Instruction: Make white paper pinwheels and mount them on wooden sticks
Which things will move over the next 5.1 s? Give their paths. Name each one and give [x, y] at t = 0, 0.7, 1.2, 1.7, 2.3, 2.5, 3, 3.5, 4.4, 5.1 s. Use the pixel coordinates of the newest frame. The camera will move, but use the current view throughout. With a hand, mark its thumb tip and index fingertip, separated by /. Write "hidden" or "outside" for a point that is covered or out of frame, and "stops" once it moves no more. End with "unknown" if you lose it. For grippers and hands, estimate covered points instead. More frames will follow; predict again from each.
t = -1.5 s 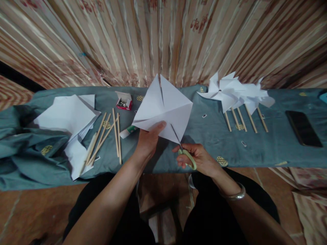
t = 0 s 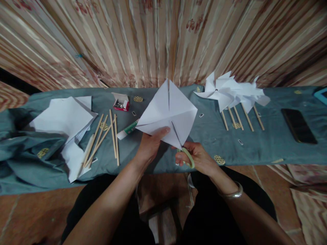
white paper square with diagonal slits: [169, 116] [168, 116] [167, 116] [158, 109] [177, 129] [182, 135] [184, 117] [168, 122] [159, 109] [160, 110]
green-handled scissors: [182, 148] [182, 147] [182, 147] [185, 152] [222, 123] [211, 129] [211, 123] [193, 130] [183, 151] [183, 151]
left hand: [171, 129]/[164, 118] [171, 128]/[163, 119] [171, 128]/[164, 119] [163, 122]/[154, 111] [175, 140]/[171, 130] [178, 144]/[175, 135] [171, 129]/[174, 123] [172, 132]/[166, 124] [163, 123]/[155, 111] [163, 124]/[158, 118]
right hand: [173, 158]/[176, 155] [172, 157]/[173, 153] [171, 156]/[175, 153] [181, 165]/[180, 161] [207, 129]/[209, 121] [201, 138]/[201, 127] [195, 126]/[198, 123] [178, 134]/[183, 130] [177, 159]/[174, 158] [177, 157]/[174, 157]

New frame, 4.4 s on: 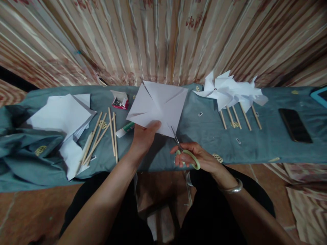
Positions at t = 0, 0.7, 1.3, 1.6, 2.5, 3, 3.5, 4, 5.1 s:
white paper square with diagonal slits: [158, 108] [159, 108] [160, 108] [159, 108] [164, 110] [164, 109] [167, 112] stops
left hand: [162, 121]/[155, 109] [162, 123]/[157, 116] [163, 123]/[156, 115] [162, 122]/[156, 115] [165, 125]/[161, 120] [165, 124]/[161, 120] [168, 127]/[164, 123] stops

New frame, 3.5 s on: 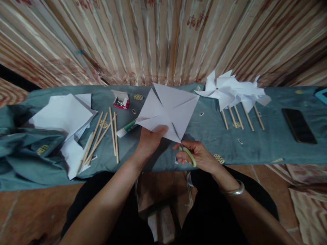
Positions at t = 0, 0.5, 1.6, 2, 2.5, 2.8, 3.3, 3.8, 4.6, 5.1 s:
white paper square with diagonal slits: [168, 112] [168, 113] [168, 113] [167, 113] [170, 113] [171, 114] [171, 114] [170, 115] [168, 124] [173, 135]
green-handled scissors: [182, 146] [183, 146] [182, 146] [183, 145] [183, 145] [183, 145] [183, 145] [183, 145] [211, 133] [213, 132]
left hand: [168, 127]/[165, 123] [169, 127]/[165, 122] [169, 127]/[165, 124] [169, 127]/[165, 122] [170, 129]/[166, 124] [170, 130]/[167, 125] [171, 130]/[166, 125] [171, 130]/[166, 124] [170, 136]/[166, 127] [174, 146]/[168, 136]
right hand: [174, 157]/[175, 152] [174, 157]/[175, 151] [174, 155]/[175, 151] [174, 156]/[175, 151] [173, 155]/[176, 152] [174, 156]/[177, 152] [174, 155]/[177, 153] [173, 155]/[177, 153] [213, 140]/[216, 132] [201, 143]/[196, 135]

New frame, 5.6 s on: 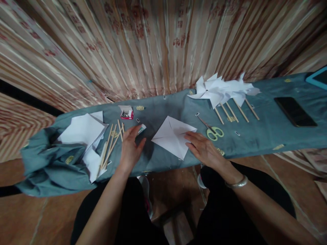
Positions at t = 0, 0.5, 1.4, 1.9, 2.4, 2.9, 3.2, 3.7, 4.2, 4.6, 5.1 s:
green and white glue stick: [138, 132] [136, 131] [190, 122] [181, 125] [180, 127] [177, 127] [177, 127] [175, 128] [174, 129] stops
left hand: [145, 138]/[142, 127] [134, 137]/[134, 132] [170, 149]/[176, 142] [171, 152]/[179, 146] stops
right hand: [188, 144]/[183, 138] [184, 141]/[180, 137] [190, 125]/[188, 126] [178, 133]/[180, 130] [177, 134]/[180, 131] [175, 134]/[178, 132] [174, 134]/[177, 131] [173, 135]/[176, 132] [172, 136]/[174, 132] [172, 137]/[174, 133] [174, 138]/[174, 134]

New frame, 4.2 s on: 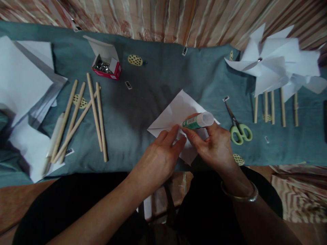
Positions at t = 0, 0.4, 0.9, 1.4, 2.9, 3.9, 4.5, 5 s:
green and white glue stick: [197, 122] [197, 123] [199, 126] [201, 124] [197, 121] [204, 130] [202, 132] [192, 134]
left hand: [173, 150]/[185, 141] [174, 150]/[185, 140] [173, 151]/[185, 141] [173, 151]/[185, 141] [174, 151]/[184, 141] [190, 147]/[186, 127] [194, 149]/[188, 127] [190, 150]/[186, 134]
right hand: [184, 129]/[187, 121] [184, 131]/[187, 123] [187, 133]/[186, 126] [188, 133]/[189, 125] [187, 131]/[189, 127] [220, 138]/[209, 132] [211, 140]/[204, 136] [196, 142]/[192, 139]

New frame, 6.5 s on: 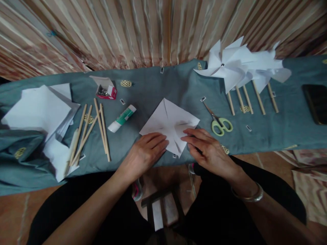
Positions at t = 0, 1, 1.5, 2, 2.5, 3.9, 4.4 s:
left hand: [164, 150]/[169, 143] [165, 139]/[166, 137] [164, 141]/[168, 135] [164, 140]/[165, 136] [164, 138]/[166, 140] [165, 139]/[166, 139] [168, 142]/[169, 138]
right hand: [191, 145]/[180, 141] [181, 139]/[172, 132] [175, 141]/[173, 131] [174, 139]/[174, 136] [179, 139]/[171, 132] [174, 138]/[166, 129] [180, 133]/[170, 125]

